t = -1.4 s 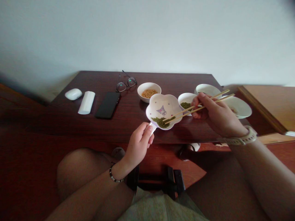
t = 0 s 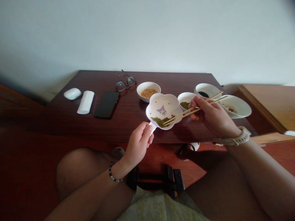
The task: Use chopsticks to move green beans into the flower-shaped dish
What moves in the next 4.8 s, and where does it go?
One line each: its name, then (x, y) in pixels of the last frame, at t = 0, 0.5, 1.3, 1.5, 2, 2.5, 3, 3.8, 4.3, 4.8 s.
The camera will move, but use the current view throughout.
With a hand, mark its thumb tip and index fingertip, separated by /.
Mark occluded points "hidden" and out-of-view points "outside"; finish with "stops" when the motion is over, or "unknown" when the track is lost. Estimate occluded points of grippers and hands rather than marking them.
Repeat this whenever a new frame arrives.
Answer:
pair of wooden chopsticks: (194, 109) (198, 107) (192, 110) (193, 110) (191, 111) (192, 110) (207, 102) (210, 103) (192, 111) (192, 110)
right hand: (195, 96)/(193, 108) (200, 93)/(200, 104) (194, 97)/(193, 108) (196, 96)/(196, 108) (192, 98)/(191, 109) (194, 97)/(194, 108) (214, 87)/(214, 98) (214, 89)/(212, 99) (194, 98)/(192, 109) (195, 97)/(194, 108)

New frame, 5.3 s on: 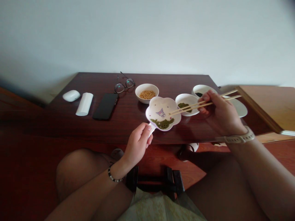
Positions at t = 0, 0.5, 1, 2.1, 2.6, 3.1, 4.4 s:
pair of wooden chopsticks: (204, 104) (236, 94) (199, 108) (189, 111) (189, 111) (186, 111) (185, 112)
right hand: (208, 90)/(208, 100) (239, 82)/(237, 91) (202, 93)/(200, 103) (189, 98)/(188, 109) (192, 97)/(191, 108) (188, 99)/(187, 110) (185, 102)/(183, 110)

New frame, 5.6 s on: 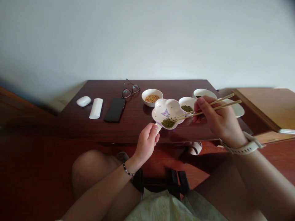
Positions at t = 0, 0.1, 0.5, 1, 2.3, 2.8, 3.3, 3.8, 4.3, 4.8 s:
pair of wooden chopsticks: (204, 110) (207, 107) (209, 103) (196, 110) (200, 108) (201, 107) (203, 107) (203, 107) (202, 108) (198, 109)
right hand: (199, 99)/(197, 111) (204, 95)/(200, 108) (207, 92)/(202, 103) (195, 101)/(195, 109) (200, 97)/(201, 107) (200, 98)/(200, 107) (205, 95)/(205, 106) (202, 97)/(202, 107) (203, 97)/(203, 106) (199, 98)/(199, 107)

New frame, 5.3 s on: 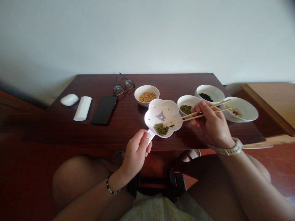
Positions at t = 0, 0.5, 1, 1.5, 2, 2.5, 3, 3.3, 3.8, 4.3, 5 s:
pair of wooden chopsticks: (198, 115) (196, 116) (199, 116) (238, 100) (205, 113) (197, 116) (199, 115) (199, 116) (197, 117) (208, 110) (202, 113)
right hand: (201, 101)/(198, 113) (199, 103)/(198, 113) (204, 101)/(202, 113) (246, 89)/(248, 100) (207, 99)/(207, 110) (198, 103)/(198, 114) (202, 102)/(202, 113) (200, 104)/(199, 113) (199, 103)/(198, 114) (214, 96)/(214, 107) (204, 101)/(203, 110)

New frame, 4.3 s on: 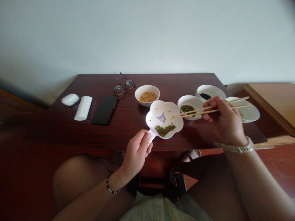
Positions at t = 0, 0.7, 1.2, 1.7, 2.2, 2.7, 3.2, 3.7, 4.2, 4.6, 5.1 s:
pair of wooden chopsticks: (210, 110) (204, 113) (199, 117) (197, 117) (198, 117) (198, 117) (199, 116) (199, 116) (196, 118) stops
right hand: (215, 96)/(216, 107) (205, 100)/(204, 110) (198, 105)/(195, 115) (199, 104)/(198, 115) (200, 104)/(199, 115) (199, 105)/(198, 116) (201, 104)/(200, 114) (200, 104)/(200, 114) (197, 106)/(196, 117) stops

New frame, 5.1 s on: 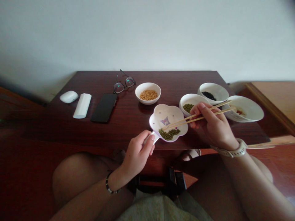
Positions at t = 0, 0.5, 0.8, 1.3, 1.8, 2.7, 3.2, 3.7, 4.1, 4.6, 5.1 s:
white flower-shaped dish with handle: (168, 123) (168, 123) (168, 123) (168, 124) (168, 124) (168, 127) (167, 128) stops
pair of wooden chopsticks: (197, 117) (197, 117) (200, 115) (200, 118) (199, 117) (208, 122) (205, 123) (208, 122) (206, 124) (200, 125) (194, 127)
right hand: (200, 104)/(198, 116) (201, 104)/(199, 115) (199, 105)/(198, 115) (200, 105)/(199, 115) (198, 104)/(196, 113) (210, 107)/(207, 118) (206, 107)/(204, 120) (211, 108)/(208, 116) (205, 110)/(203, 121) (201, 111)/(198, 120) (196, 113)/(193, 121)

